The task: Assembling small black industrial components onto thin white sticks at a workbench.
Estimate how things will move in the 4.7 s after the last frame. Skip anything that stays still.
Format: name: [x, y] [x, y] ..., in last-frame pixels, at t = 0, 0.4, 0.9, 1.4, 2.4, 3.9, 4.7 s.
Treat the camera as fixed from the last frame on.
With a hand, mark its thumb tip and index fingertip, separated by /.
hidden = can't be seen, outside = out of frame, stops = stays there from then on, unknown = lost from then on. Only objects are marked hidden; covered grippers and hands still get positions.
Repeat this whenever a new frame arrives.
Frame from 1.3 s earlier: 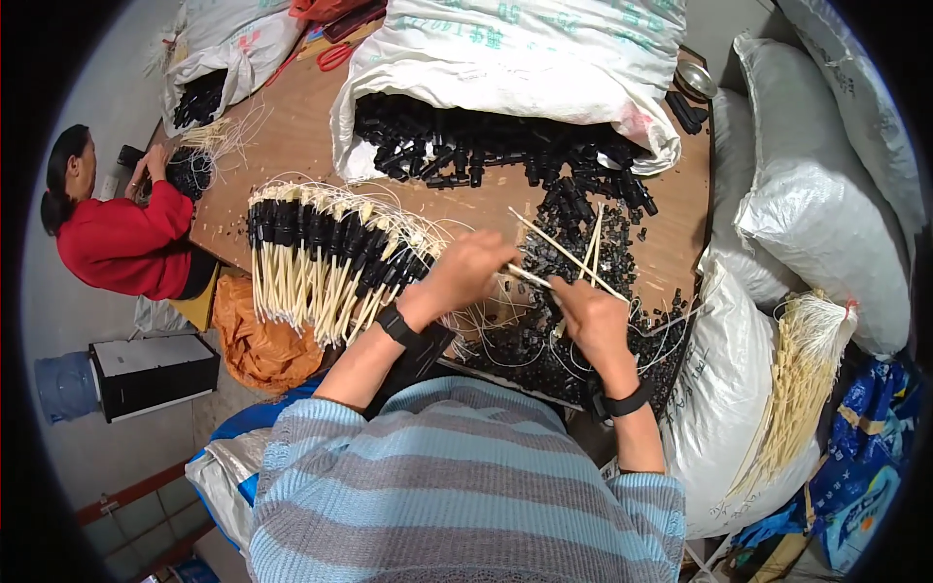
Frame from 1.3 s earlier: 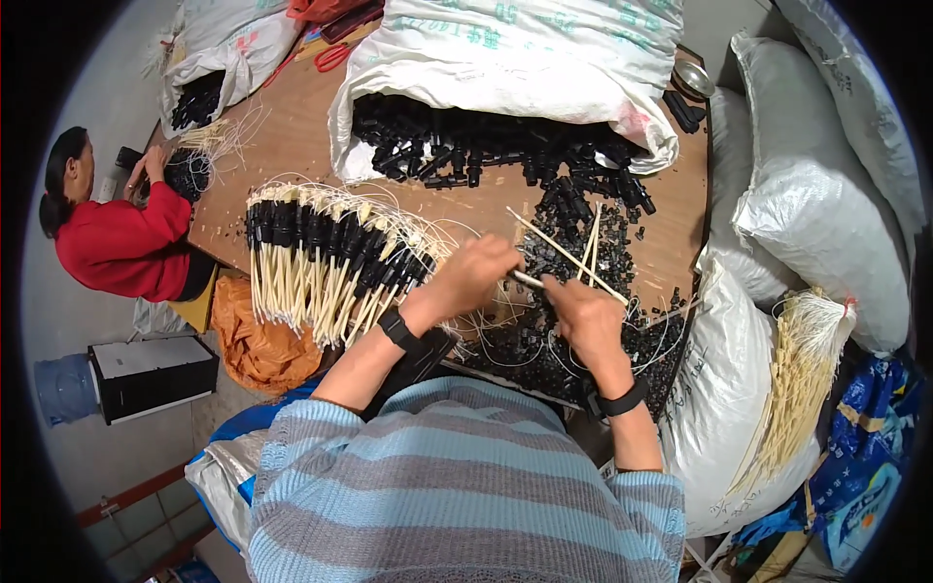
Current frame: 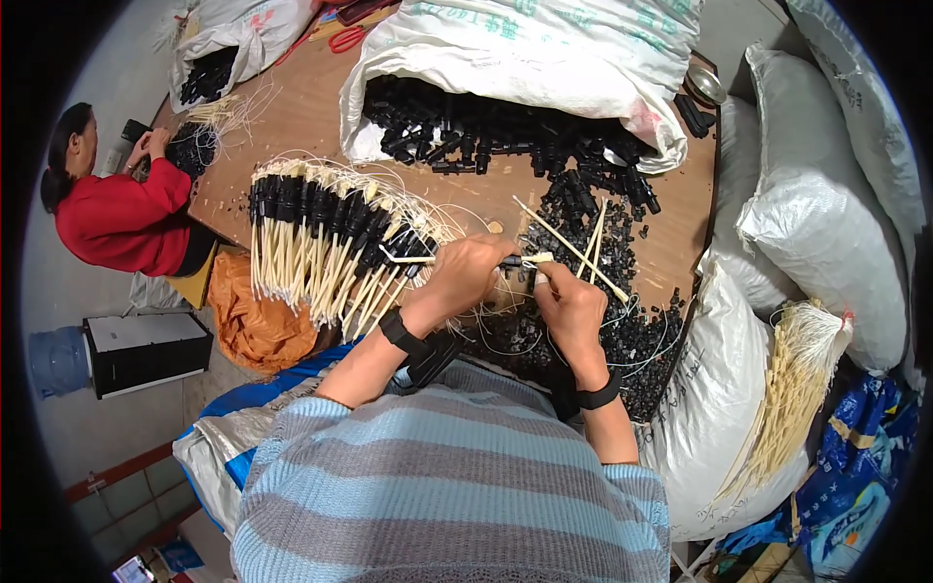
thin white stick with string: [472, 259] [467, 262] [470, 277] [497, 283] [482, 275] hidden hidden
black plastic tube: [509, 261] [516, 269] [510, 282] [534, 289] [525, 279] hidden hidden
black plastic tube: hidden hidden hidden hidden hidden [566, 177] [511, 213]
left hand: [489, 268]/[512, 250] [492, 276]/[520, 254] [501, 269]/[515, 266] [512, 239]/[531, 221] [516, 265]/[528, 252] [546, 199]/[576, 181] [498, 221]/[513, 201]
right hand: [542, 277]/[542, 268] [538, 272]/[534, 256] [526, 283]/[525, 271] [550, 285]/[548, 280] [545, 275]/[542, 271] [573, 278]/[594, 274] [585, 280]/[586, 272]

